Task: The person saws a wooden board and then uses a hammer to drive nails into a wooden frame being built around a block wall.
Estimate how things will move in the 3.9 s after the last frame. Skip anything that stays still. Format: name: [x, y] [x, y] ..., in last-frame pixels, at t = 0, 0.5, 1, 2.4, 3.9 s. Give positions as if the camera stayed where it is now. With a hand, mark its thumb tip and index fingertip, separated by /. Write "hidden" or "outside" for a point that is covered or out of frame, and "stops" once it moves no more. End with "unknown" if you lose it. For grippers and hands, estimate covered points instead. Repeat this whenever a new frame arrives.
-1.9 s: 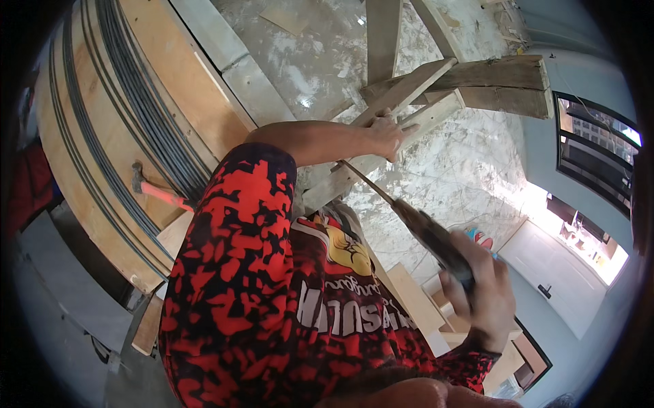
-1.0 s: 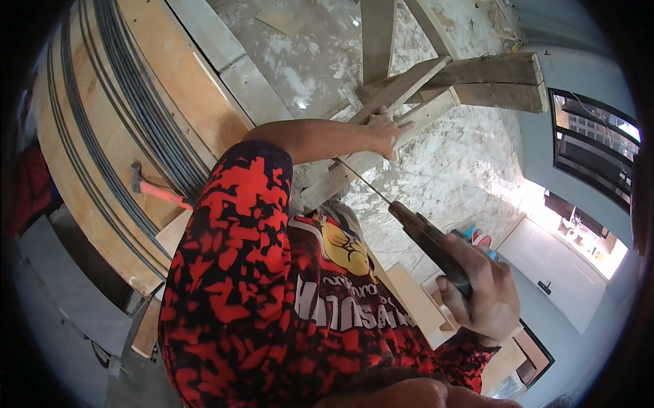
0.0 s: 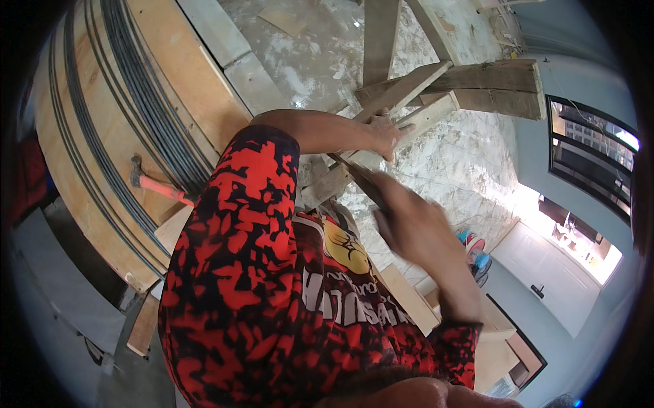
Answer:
hand saw with dark handle: [363, 182] [355, 166] [357, 173] [365, 183] [348, 168]
right hand: [382, 218]/[383, 179] [364, 185]/[369, 155] [368, 199]/[372, 170] [386, 231]/[390, 186] [363, 203]/[362, 162]

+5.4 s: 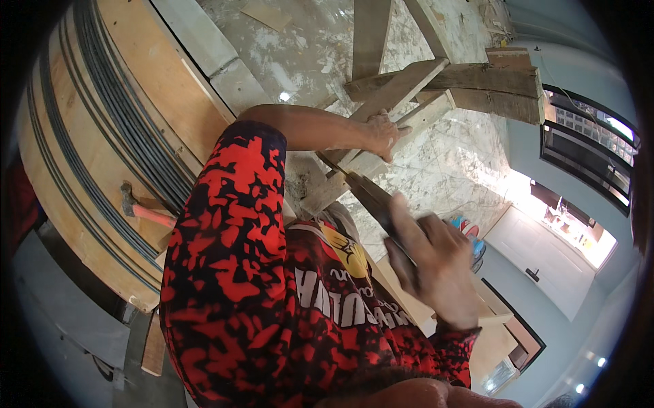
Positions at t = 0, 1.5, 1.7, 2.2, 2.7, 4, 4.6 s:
hand saw with dark handle: [370, 197] [359, 181] [354, 180] [366, 187] [364, 185] [380, 227] [337, 167]
left hand: [386, 163]/[408, 130] [385, 149]/[399, 139] [387, 159]/[401, 133] [388, 158]/[382, 126] [389, 158]/[381, 135] [389, 152]/[379, 127] [393, 162]/[384, 137]
right hand: [392, 246]/[390, 204] [378, 215]/[379, 176] [375, 215]/[371, 175] [383, 222]/[386, 183] [384, 221]/[384, 181] [416, 271]/[408, 243] [354, 189]/[348, 150]

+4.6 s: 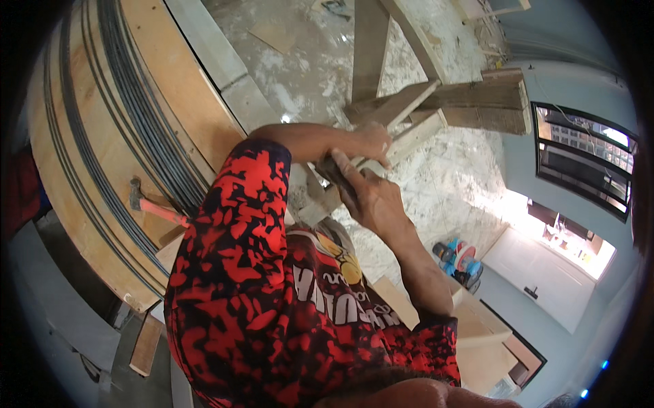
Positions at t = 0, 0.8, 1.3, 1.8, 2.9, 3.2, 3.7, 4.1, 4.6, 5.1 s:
hand saw with dark handle: [332, 171] [328, 171] [326, 165] [349, 184] [354, 179] [329, 169] [336, 180] [336, 184] [357, 179] [337, 173]
left hand: [387, 171]/[378, 148] [385, 174]/[378, 152] [383, 168]/[373, 147] [382, 164]/[369, 144] [383, 160]/[374, 141] [386, 168]/[381, 149] [383, 165]/[376, 146] [386, 161]/[380, 142] [384, 158]/[377, 139] [385, 165]/[376, 147]
right hand: [349, 192]/[341, 156] [334, 183]/[331, 148] [334, 186]/[333, 151] [364, 218]/[359, 185] [374, 214]/[369, 178] [346, 197]/[342, 168] [358, 204]/[352, 175] [363, 207]/[356, 175] [379, 211]/[371, 178] [354, 203]/[352, 173]

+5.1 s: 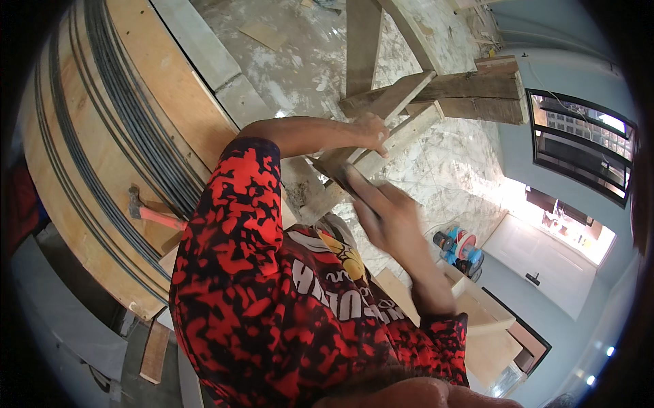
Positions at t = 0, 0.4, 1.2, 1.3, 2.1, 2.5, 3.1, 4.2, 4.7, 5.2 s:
hand saw with dark handle: [337, 172] [336, 168] [378, 203] [342, 177] [330, 170] [333, 171] [338, 183] [326, 165] stops
right hand: [355, 201]/[352, 171] [353, 194]/[353, 162] [393, 231]/[388, 199] [368, 218]/[363, 190] [351, 199]/[347, 171] [363, 206]/[360, 177] [366, 215]/[359, 185] [342, 190]/[341, 163] [335, 191]/[329, 166] [346, 197]/[337, 165]

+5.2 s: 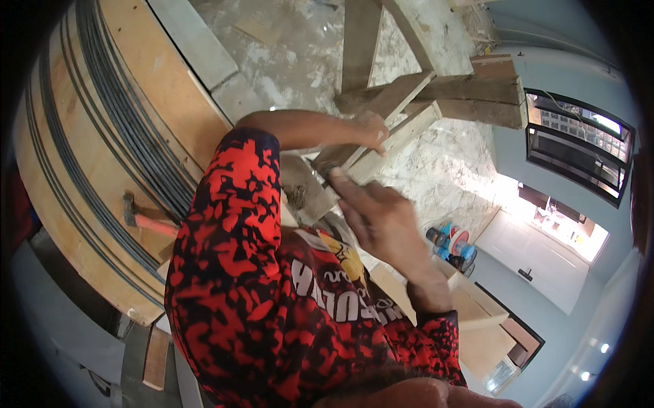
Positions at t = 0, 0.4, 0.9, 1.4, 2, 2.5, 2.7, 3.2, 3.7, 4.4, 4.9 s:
hand saw with dark handle: [326, 174] [327, 178] [356, 185] [333, 170] [329, 174] [375, 200] [421, 213] [485, 243] [416, 195] [414, 148] [413, 131]
left hand: [382, 158]/[374, 139] [383, 158]/[375, 141] [382, 153]/[374, 136] [386, 162]/[382, 145] [386, 166]/[380, 149] [385, 159]/[379, 143] [383, 157]/[375, 140] [366, 140]/[365, 119] [285, 128]/[286, 108] [264, 149]/[257, 136] [267, 153]/[261, 138]
right hand: [349, 205]/[341, 173] [349, 210]/[345, 178] [369, 214]/[361, 181] [347, 194]/[343, 166] [349, 203]/[344, 171] [413, 253]/[419, 219] [484, 278]/[498, 250] [521, 292]/[526, 277] [440, 193]/[439, 191] [419, 136]/[420, 127] [421, 110]/[427, 106]

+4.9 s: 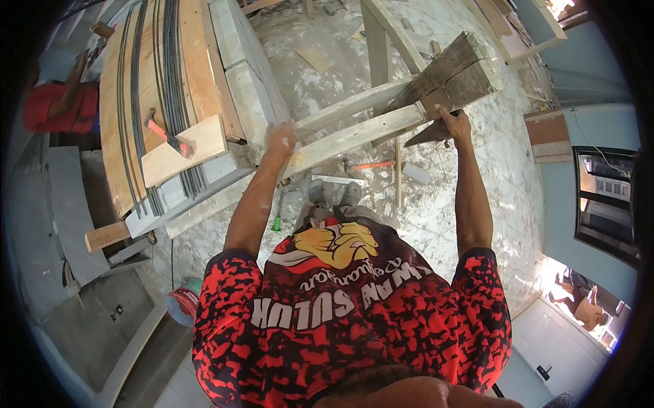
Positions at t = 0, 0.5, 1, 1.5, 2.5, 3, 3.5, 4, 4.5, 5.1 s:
hand saw with dark handle: [432, 133] [427, 134] [433, 136] [435, 133] [436, 135] [436, 132] [437, 131] [438, 131] [437, 129] [442, 113]
left hand: [294, 134]/[292, 121] [290, 139]/[291, 124] [216, 218]/[228, 211] [207, 207]/[215, 194] [273, 193]/[278, 192] [294, 133]/[296, 129] [288, 128]/[289, 115] [297, 123]/[295, 110] [285, 162]/[300, 158] [257, 171]/[267, 157]
right hand: [437, 108]/[449, 110] [439, 112]/[450, 115] [444, 112]/[452, 117] [446, 110]/[457, 109] [446, 115]/[456, 119] [445, 111]/[457, 113] [445, 110]/[457, 111] [446, 110]/[458, 109] [442, 115]/[450, 113] [436, 112]/[434, 111]

